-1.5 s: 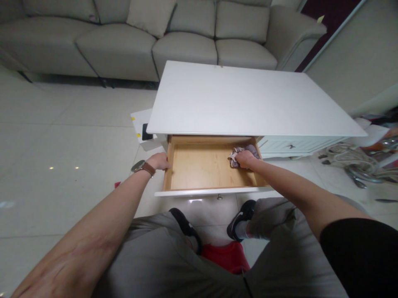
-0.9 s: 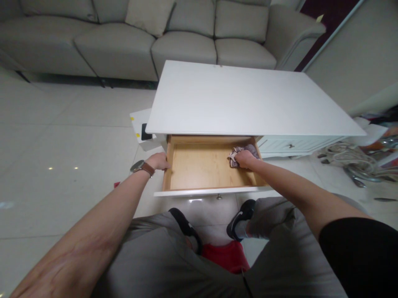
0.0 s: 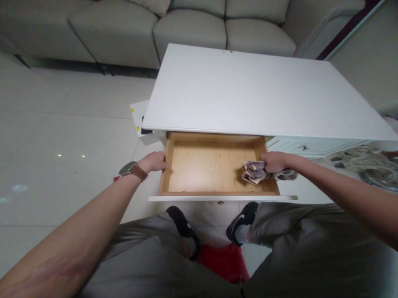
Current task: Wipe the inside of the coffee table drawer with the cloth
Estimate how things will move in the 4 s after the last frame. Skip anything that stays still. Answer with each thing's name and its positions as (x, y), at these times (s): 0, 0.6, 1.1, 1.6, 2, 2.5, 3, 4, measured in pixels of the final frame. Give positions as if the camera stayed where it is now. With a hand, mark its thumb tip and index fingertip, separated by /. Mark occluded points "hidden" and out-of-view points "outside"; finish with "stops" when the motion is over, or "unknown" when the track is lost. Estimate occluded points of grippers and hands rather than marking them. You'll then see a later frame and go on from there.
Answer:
patterned purple and beige cloth: (256, 172) (263, 188) (194, 188) (183, 189) (211, 154) (217, 160) stops
right hand: (267, 171)/(266, 171) (264, 188)/(258, 188) (192, 190)/(192, 189) (183, 187)/(182, 187) (218, 162)/(214, 156) (223, 173)/(212, 157) stops

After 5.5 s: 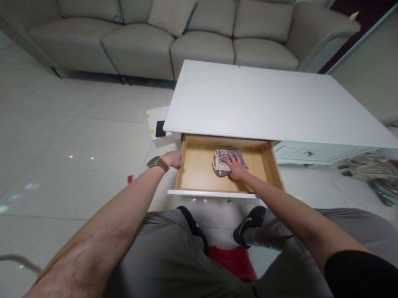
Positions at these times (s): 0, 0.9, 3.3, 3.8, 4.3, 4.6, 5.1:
patterned purple and beige cloth: (226, 161) (226, 161) (268, 187) (229, 190) (170, 190) (204, 190) (270, 176)
right hand: (231, 174)/(222, 158) (231, 173)/(221, 159) (272, 187)/(272, 186) (243, 201)/(226, 189) (176, 202)/(163, 198) (213, 200)/(200, 199) (279, 183)/(267, 179)

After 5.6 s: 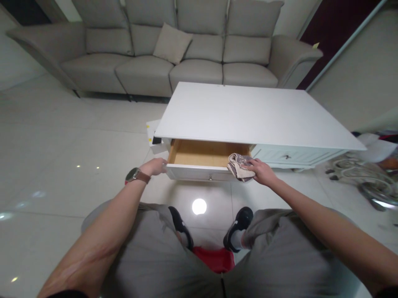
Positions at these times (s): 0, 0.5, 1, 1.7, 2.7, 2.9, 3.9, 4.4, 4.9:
patterned purple and beige cloth: (241, 166) (237, 156) (232, 156) (223, 158) (213, 158) (194, 157) (223, 158) (246, 159) (246, 158)
right hand: (252, 172)/(240, 166) (249, 162)/(238, 154) (240, 161)/(230, 155) (229, 162)/(221, 158) (221, 164)/(211, 160) (201, 163)/(192, 162) (229, 165)/(224, 151) (249, 166)/(247, 152) (248, 165)/(247, 151)

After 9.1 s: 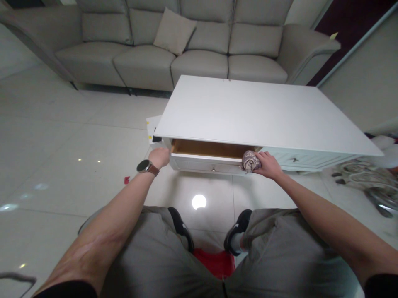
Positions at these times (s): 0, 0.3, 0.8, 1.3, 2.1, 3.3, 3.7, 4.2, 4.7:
patterned purple and beige cloth: (250, 161) (250, 161) (250, 161) (249, 161) (238, 160) (172, 155) (176, 155) (231, 160) (239, 160)
right hand: (253, 169)/(251, 154) (253, 169)/(251, 153) (252, 168)/(252, 154) (252, 169)/(251, 154) (240, 167)/(238, 153) (175, 155)/(172, 149) (183, 159)/(179, 149) (237, 168)/(233, 153) unknown

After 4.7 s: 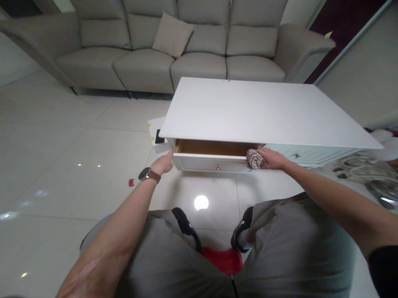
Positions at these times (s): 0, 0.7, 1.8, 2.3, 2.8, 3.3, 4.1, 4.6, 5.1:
patterned purple and beige cloth: (243, 157) (254, 156) (253, 156) (253, 157) (253, 157) (233, 156) (214, 158) (226, 149) (247, 151)

